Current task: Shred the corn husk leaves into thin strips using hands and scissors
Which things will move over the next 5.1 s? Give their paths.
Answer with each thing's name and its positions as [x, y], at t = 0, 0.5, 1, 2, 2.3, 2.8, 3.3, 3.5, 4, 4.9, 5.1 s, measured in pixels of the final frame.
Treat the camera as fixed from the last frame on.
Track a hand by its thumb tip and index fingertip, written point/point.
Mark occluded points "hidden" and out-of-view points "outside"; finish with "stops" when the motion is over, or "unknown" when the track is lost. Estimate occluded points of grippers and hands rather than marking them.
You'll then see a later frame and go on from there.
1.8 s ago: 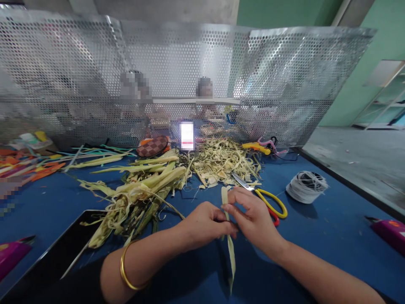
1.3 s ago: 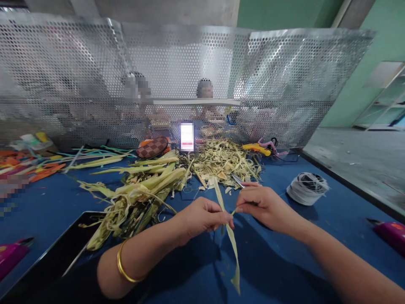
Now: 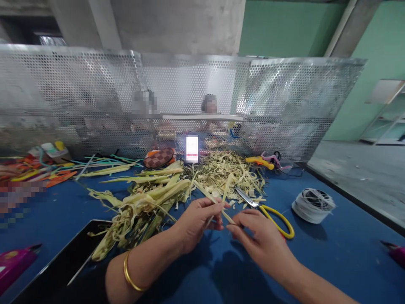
knotted pale green corn husk strips: [221, 209] [226, 211] [226, 219] [222, 216] [225, 218] [225, 215] [227, 218] [226, 214] [223, 214] [224, 214] [230, 209]
left hand: [228, 203]/[229, 207] [230, 204]/[230, 212] [238, 222]/[230, 223] [231, 211]/[230, 211] [232, 217]/[231, 218] [233, 213]/[231, 211] [237, 218]/[229, 216] [231, 208]/[232, 210] [230, 210]/[227, 210] [230, 210]/[227, 209] [223, 209]/[233, 207]
right hand: [229, 223]/[236, 237] [234, 217]/[234, 226] [233, 218]/[238, 230] [235, 215]/[232, 223] [234, 217]/[235, 223] [232, 218]/[229, 218] [235, 218]/[232, 227] [235, 214]/[229, 209] [232, 222]/[243, 236] [233, 214]/[230, 214] [241, 208]/[239, 215]

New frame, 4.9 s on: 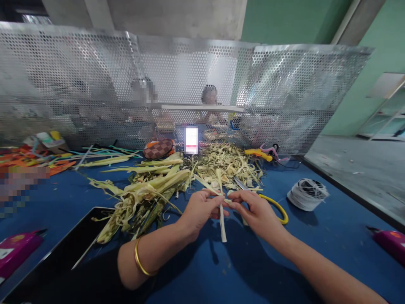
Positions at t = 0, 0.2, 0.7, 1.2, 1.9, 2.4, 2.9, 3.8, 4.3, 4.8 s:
knotted pale green corn husk strips: [223, 202] [228, 197] [224, 208] [232, 228] [226, 217] [224, 209] [224, 208] [229, 207] [223, 200] [225, 201]
left hand: [229, 198]/[226, 197] [222, 197]/[232, 195] [229, 199]/[229, 202] [243, 227]/[242, 239] [231, 210]/[232, 218] [223, 203]/[234, 204] [230, 207]/[233, 203] [233, 207]/[233, 197] [225, 197]/[221, 190] [229, 207]/[231, 207]
right hand: [231, 201]/[228, 201] [239, 196]/[237, 202] [233, 206]/[234, 212] [228, 206]/[238, 216] [234, 211]/[230, 214] [232, 214]/[226, 213] [219, 230]/[211, 225] [230, 202]/[231, 208] [229, 200]/[231, 203] [238, 207]/[227, 208]

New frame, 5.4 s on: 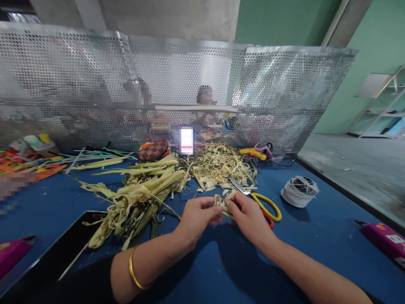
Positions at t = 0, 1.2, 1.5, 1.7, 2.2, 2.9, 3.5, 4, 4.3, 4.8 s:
knotted pale green corn husk strips: [221, 205] [223, 203] [223, 205] [222, 205] [224, 214] [231, 231] [231, 235] [221, 212] [224, 213] [219, 204]
left hand: [225, 207]/[225, 202] [223, 208]/[226, 204] [225, 209]/[226, 206] [225, 211]/[225, 207] [230, 221]/[229, 219] [241, 244]/[232, 247] [244, 243]/[232, 253] [233, 213]/[224, 224] [233, 215]/[224, 227] [230, 208]/[222, 216]
right hand: [226, 201]/[228, 209] [226, 201]/[232, 209] [226, 206]/[232, 212] [227, 206]/[231, 213] [227, 209]/[226, 205] [227, 197]/[233, 207] [222, 200]/[228, 210] [227, 205]/[232, 214] [231, 197]/[238, 208] [223, 225]/[214, 220]

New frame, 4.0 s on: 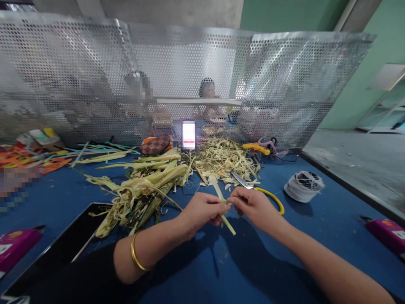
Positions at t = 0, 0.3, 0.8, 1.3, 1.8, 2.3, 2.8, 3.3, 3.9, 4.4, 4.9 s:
knotted pale green corn husk strips: [223, 205] [226, 206] [221, 197] [222, 195] [221, 198] [220, 198] [225, 207] [228, 220] [224, 204] [226, 204] [222, 195]
left hand: [235, 207]/[226, 217] [236, 208]/[226, 219] [232, 201]/[225, 209] [231, 199]/[226, 203] [229, 197]/[225, 203] [226, 194]/[220, 197] [231, 211]/[230, 215] [237, 225]/[223, 234] [233, 199]/[227, 212] [231, 200]/[231, 209] [227, 200]/[227, 200]
right hand: [229, 198]/[234, 208] [233, 191]/[240, 202] [225, 217]/[216, 212] [224, 215]/[216, 208] [222, 232]/[210, 224] [225, 202]/[229, 214] [232, 194]/[231, 198] [226, 201]/[235, 214] [228, 191]/[228, 198] [236, 181]/[233, 187] [222, 216]/[217, 214]

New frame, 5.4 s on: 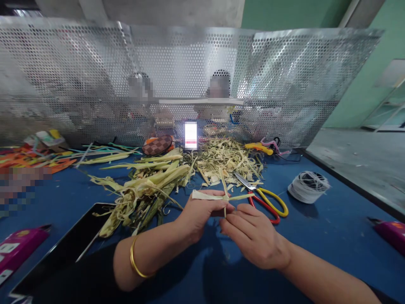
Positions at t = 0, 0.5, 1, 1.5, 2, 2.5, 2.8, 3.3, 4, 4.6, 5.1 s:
knotted pale green corn husk strips: [225, 198] [227, 188] [227, 195] [223, 195] [223, 193] [230, 205] [231, 205] [224, 196] [221, 193] [227, 203] [230, 204]
left hand: [230, 204]/[225, 194] [219, 186]/[226, 182] [231, 196]/[228, 195] [229, 195]/[228, 193] [221, 185]/[226, 188] [235, 205]/[234, 210] [235, 206]/[234, 212] [230, 199]/[230, 196] [230, 192]/[225, 192] [232, 202]/[232, 203] [235, 205]/[233, 216]
right hand: [227, 231]/[219, 229] [237, 206]/[228, 209] [240, 205]/[235, 215] [226, 220]/[224, 228] [246, 181]/[240, 192] [236, 189]/[238, 198] [236, 188]/[237, 197] [224, 224]/[213, 215] [233, 196]/[233, 197] [233, 189]/[237, 200] [236, 187]/[236, 193]

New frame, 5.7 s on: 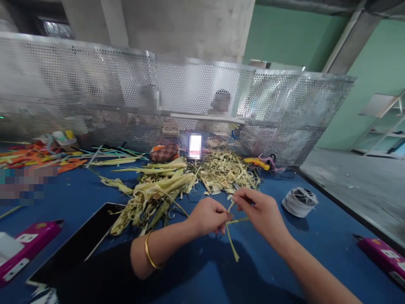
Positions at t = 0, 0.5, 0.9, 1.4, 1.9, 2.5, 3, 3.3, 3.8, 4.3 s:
knotted pale green corn husk strips: [228, 220] [229, 212] [233, 197] [226, 214] [226, 218] [225, 203] [228, 205] [228, 205] [225, 206] [231, 206]
left hand: [234, 217]/[227, 230] [237, 213]/[230, 221] [220, 183]/[218, 192] [229, 214]/[228, 223] [230, 213]/[228, 227] [231, 205]/[231, 209] [238, 207]/[234, 206] [237, 205]/[234, 207] [234, 206]/[231, 205] [237, 208]/[234, 206]
right hand: [234, 198]/[234, 204] [234, 206]/[231, 208] [241, 200]/[239, 208] [237, 205]/[235, 202] [241, 206]/[239, 211] [237, 211]/[230, 208] [238, 209]/[232, 211] [237, 208]/[232, 212] [227, 220]/[219, 219] [236, 204]/[237, 212]

